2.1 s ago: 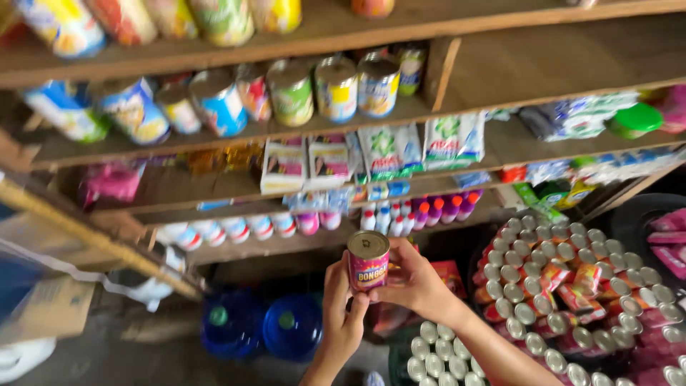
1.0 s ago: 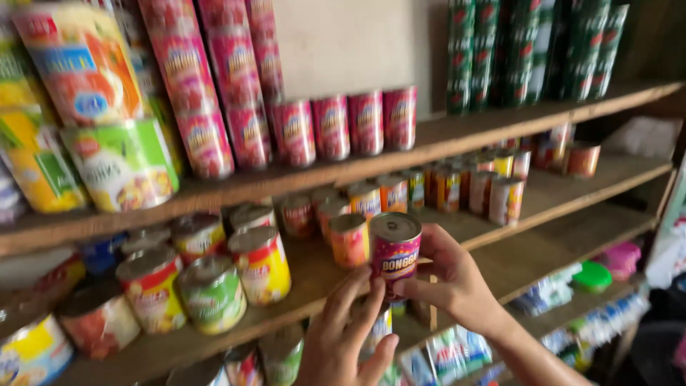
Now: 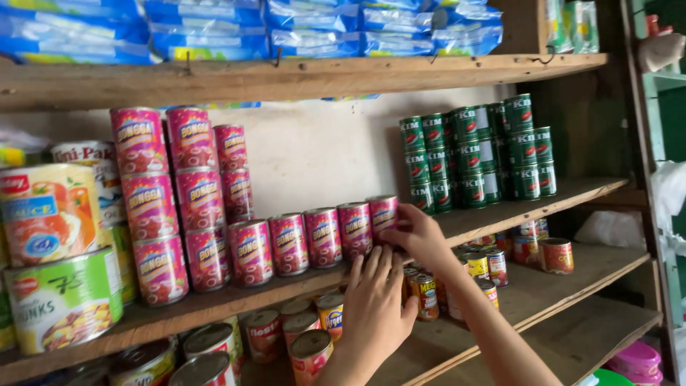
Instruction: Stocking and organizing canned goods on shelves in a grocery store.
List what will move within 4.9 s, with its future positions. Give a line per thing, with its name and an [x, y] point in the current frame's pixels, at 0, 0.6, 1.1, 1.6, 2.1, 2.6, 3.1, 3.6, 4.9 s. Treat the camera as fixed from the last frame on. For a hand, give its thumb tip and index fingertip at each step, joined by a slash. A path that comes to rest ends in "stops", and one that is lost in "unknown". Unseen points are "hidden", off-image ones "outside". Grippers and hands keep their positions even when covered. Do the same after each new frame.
pink Bongga can: [251, 253] [251, 253] [251, 253] [240, 217] [239, 185] [249, 239] stops
left hand: [414, 298]/[396, 252] [390, 324]/[377, 277] [273, 339]/[250, 296] [263, 337]/[239, 291] [266, 338]/[242, 286] [265, 336]/[242, 289] [263, 340]/[241, 290] [265, 337]/[242, 290] [276, 323]/[244, 288]
right hand: [385, 231]/[390, 205] [385, 225]/[402, 188] [233, 219]/[236, 197] [238, 210]/[237, 194] [240, 172]/[235, 157] [244, 233]/[223, 215] [247, 237]/[240, 227] [247, 240]/[225, 216] [270, 242]/[268, 211]

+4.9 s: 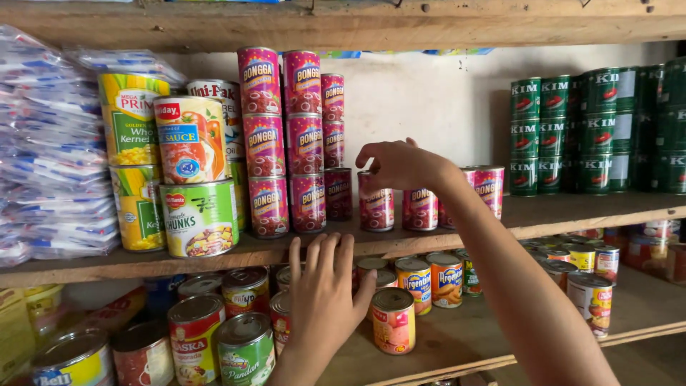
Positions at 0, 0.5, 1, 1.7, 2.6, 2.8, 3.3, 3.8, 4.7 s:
pink Bongga can: [339, 194] [339, 194] [339, 194] [339, 194] [339, 194] [343, 194] [353, 193] [356, 195] [366, 197]
pink Bongga can: [376, 202] [356, 204] [386, 196] [398, 197] [406, 195] [406, 196] [400, 196] [404, 189] [375, 141]
left hand: [370, 273]/[344, 236] [364, 270]/[346, 235] [351, 219]/[343, 227] [504, 175]/[525, 144] [354, 154]/[350, 160] [349, 168]/[341, 175] [355, 172]/[350, 175] [353, 168]/[362, 164] [348, 171]/[349, 174]
right hand: [365, 197]/[363, 167] [341, 197]/[369, 139] [372, 197]/[388, 173] [435, 171]/[426, 157] [385, 202]/[396, 186] [386, 201]/[398, 186] [386, 208]/[390, 183] [388, 202]/[398, 182] [363, 145]/[377, 131]

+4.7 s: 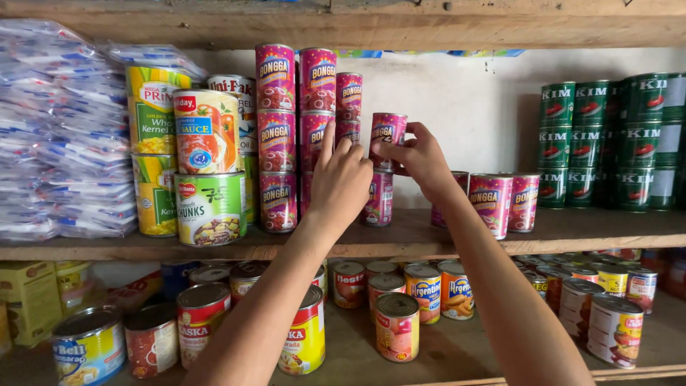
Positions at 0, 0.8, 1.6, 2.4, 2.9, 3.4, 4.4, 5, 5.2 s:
pink Bongga can: [377, 198] [378, 197] [378, 197] [378, 197] [377, 198] [362, 195] [351, 193] stops
pink Bongga can: [387, 142] [380, 140] [381, 141] [381, 141] [379, 142] [363, 140] [353, 142] stops
left hand: [360, 172]/[361, 174] [360, 176]/[356, 176] [368, 188]/[356, 178] [365, 185]/[357, 181] [344, 177]/[348, 181] [308, 162]/[316, 158] [300, 189]/[306, 185] [298, 192]/[304, 190] [301, 192]/[304, 193]
right hand: [376, 145]/[393, 132] [387, 147]/[381, 138] [381, 148]/[385, 133] [382, 153]/[383, 137] [373, 187]/[396, 176] [369, 206]/[368, 199] [350, 200]/[352, 200] [348, 198]/[367, 197] [349, 201]/[366, 199]

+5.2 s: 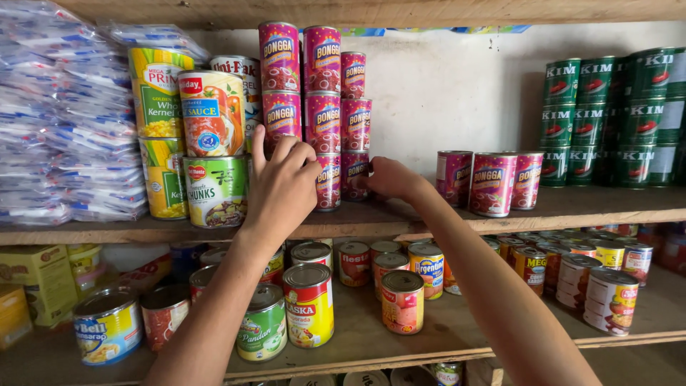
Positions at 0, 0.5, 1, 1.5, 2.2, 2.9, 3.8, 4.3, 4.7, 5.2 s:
pink Bongga can: [453, 178] [453, 178] [461, 174] [407, 183] stops
pink Bongga can: [492, 184] [492, 184] [497, 182] [495, 182] [464, 128] [387, 66] [358, 66] stops
left hand: [310, 175]/[313, 176] [454, 182]/[437, 164] [466, 181]/[439, 165] [421, 184]/[387, 176] [408, 187]/[391, 197] [399, 195]/[383, 205] [396, 195]/[383, 205] stops
right hand: [354, 184]/[371, 182] [492, 136]/[534, 151] [484, 188]/[523, 173] [476, 190]/[518, 178] [452, 136]/[475, 124] [395, 68]/[394, 54] [369, 63]/[356, 45] [365, 70]/[367, 47] stops

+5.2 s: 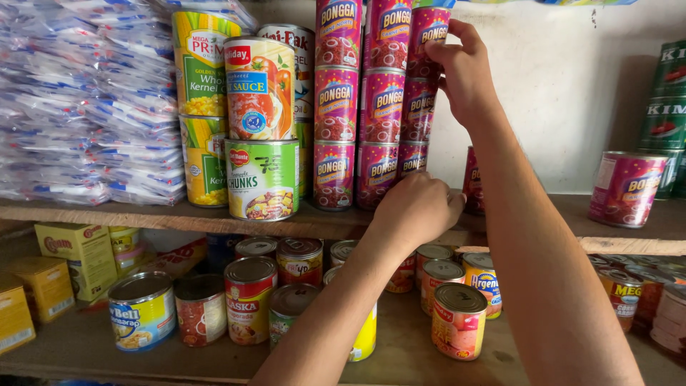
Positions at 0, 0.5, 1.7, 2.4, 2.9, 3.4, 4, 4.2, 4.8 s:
pink Bongga can: [625, 189] [625, 189] [625, 189] [625, 189] [625, 189] [625, 189] [625, 189] [625, 189] [591, 187]
pink Bongga can: [474, 181] [474, 181] [474, 181] [474, 181] [474, 181] [474, 181] [461, 184] stops
left hand: [459, 196]/[441, 207] [458, 195]/[439, 207] [459, 198]/[439, 213] [461, 196]/[435, 208] [454, 191]/[431, 206] [418, 140]/[420, 157] [479, 199]/[442, 155] [469, 196]/[431, 147] [472, 208]/[437, 164]
right hand: [431, 46]/[438, 22] [431, 47]/[439, 21] [422, 55]/[433, 21] [416, 147]/[417, 133] [411, 144]/[412, 136] [468, 126]/[492, 104] [445, 167]/[490, 125] [623, 131]/[639, 123] [590, 212]/[584, 163]

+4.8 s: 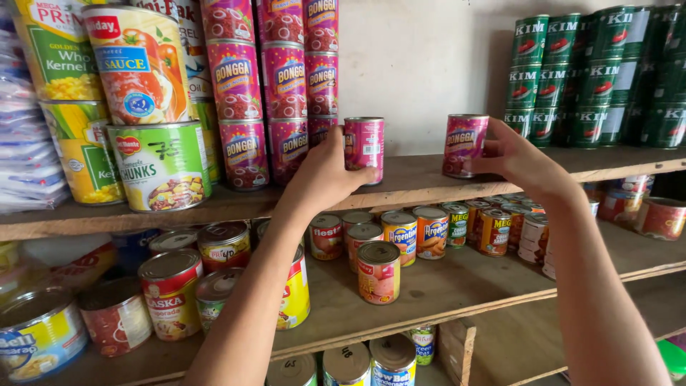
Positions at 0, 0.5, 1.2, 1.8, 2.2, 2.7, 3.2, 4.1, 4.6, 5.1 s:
pink Bongga can: [465, 146] [438, 101] [362, 69] [364, 78] stops
right hand: [464, 166]/[460, 126] [424, 119]/[433, 101] [356, 77]/[365, 67] [355, 88]/[370, 75] [355, 87]/[370, 74] [354, 88]/[369, 74] [358, 86]/[368, 75] [357, 88]/[363, 79] [351, 98]/[355, 86] [354, 98]/[357, 86]

